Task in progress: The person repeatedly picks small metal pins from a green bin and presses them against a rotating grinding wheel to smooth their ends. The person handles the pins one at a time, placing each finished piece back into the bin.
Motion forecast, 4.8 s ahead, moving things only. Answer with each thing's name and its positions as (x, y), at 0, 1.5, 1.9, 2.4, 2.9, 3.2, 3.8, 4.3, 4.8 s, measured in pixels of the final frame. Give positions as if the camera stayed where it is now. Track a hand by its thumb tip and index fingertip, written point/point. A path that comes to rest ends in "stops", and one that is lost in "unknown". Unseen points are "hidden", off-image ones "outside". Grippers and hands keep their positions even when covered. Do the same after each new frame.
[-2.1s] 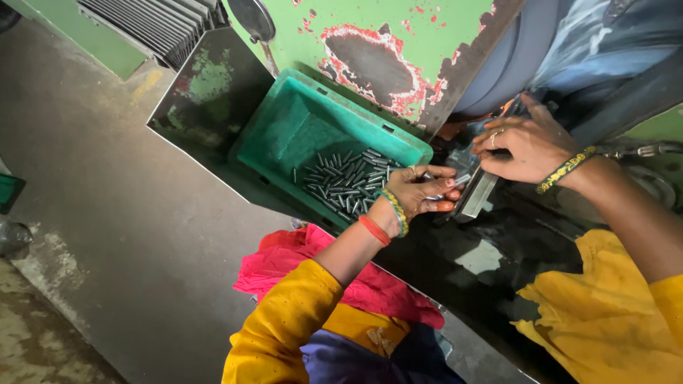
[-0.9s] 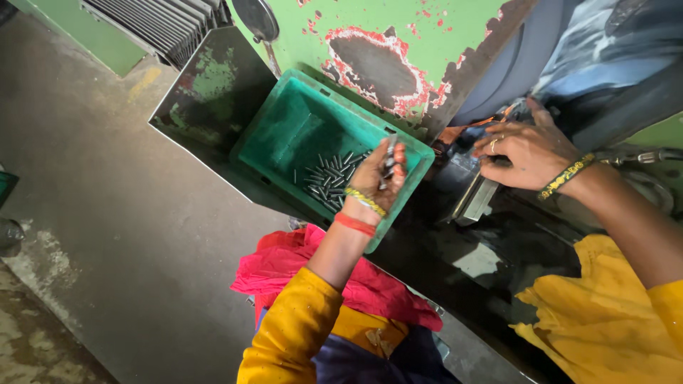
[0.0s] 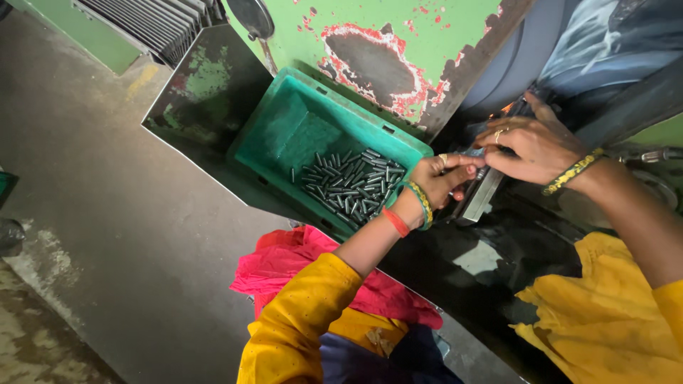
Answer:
handful of small metal pins: (457, 179) (457, 175) (375, 165) (446, 183) (454, 176) (462, 171) (461, 180) (462, 180) hidden
left hand: (471, 170)/(478, 166) (468, 154)/(475, 167) (376, 140)/(378, 144) (454, 177)/(463, 168) (468, 173)/(473, 161) (472, 165)/(482, 159) (471, 183)/(467, 171) (472, 185)/(472, 161) (402, 121)/(399, 114)
right hand: (485, 161)/(480, 145) (482, 165)/(481, 147) (482, 176)/(481, 153) (490, 177)/(484, 165) (492, 162)/(484, 152) (486, 164)/(480, 143) (492, 165)/(486, 153) (493, 159)/(485, 149) (494, 170)/(487, 156)

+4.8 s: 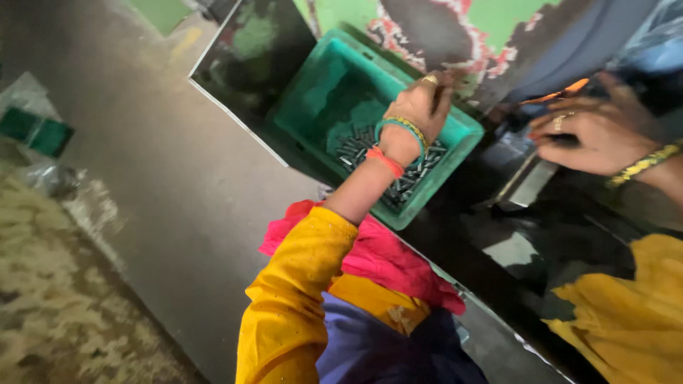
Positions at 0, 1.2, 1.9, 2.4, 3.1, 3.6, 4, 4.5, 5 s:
handful of small metal pins: hidden hidden (409, 148) (498, 156) (457, 148) (501, 160) (473, 139) (447, 153) (500, 160)
left hand: (447, 94)/(444, 87) (400, 153)/(395, 160) (413, 134)/(427, 132) (525, 161)/(515, 151) (469, 134)/(475, 134) (522, 153)/(518, 156) (477, 117)/(491, 121) (453, 151)/(459, 142) (526, 162)/(523, 157)
right hand: (543, 156)/(537, 141) (540, 154)/(539, 143) (543, 148)/(543, 135) (545, 145)/(546, 135) (543, 143)/(545, 135) (545, 138)/(539, 127) (538, 154)/(534, 137) (543, 146)/(540, 133) (546, 141)/(541, 131)

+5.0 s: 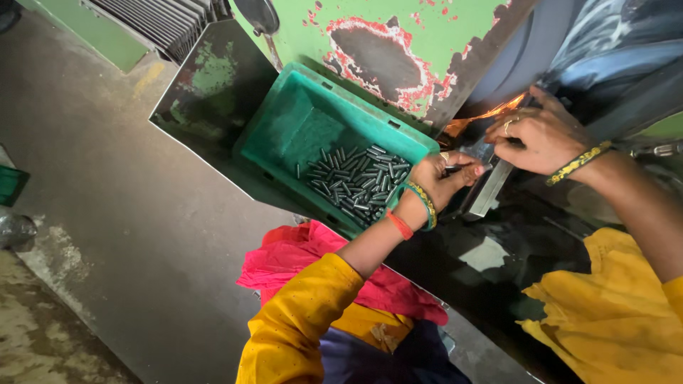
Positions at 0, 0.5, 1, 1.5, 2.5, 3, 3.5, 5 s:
left hand: (481, 170)/(478, 165) (482, 173)/(479, 162) (459, 169)/(468, 157) (469, 167)/(483, 159) (470, 168)/(482, 162) (456, 173)/(465, 147) (472, 168)/(475, 152) (395, 176)/(384, 145)
right hand: (497, 149)/(491, 140) (500, 145)/(483, 137) (493, 158)/(487, 144) (488, 163)/(484, 138) (488, 159)/(485, 143) (491, 158)/(486, 142) (494, 154)/(486, 141) (494, 162)/(491, 156)

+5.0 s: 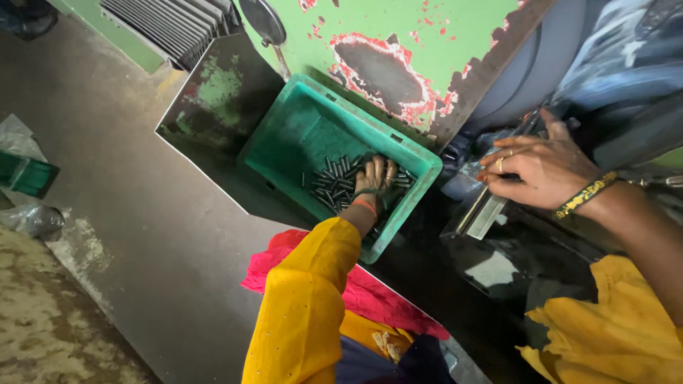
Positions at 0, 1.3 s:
left hand: (400, 190)/(390, 159) (388, 172)/(386, 168)

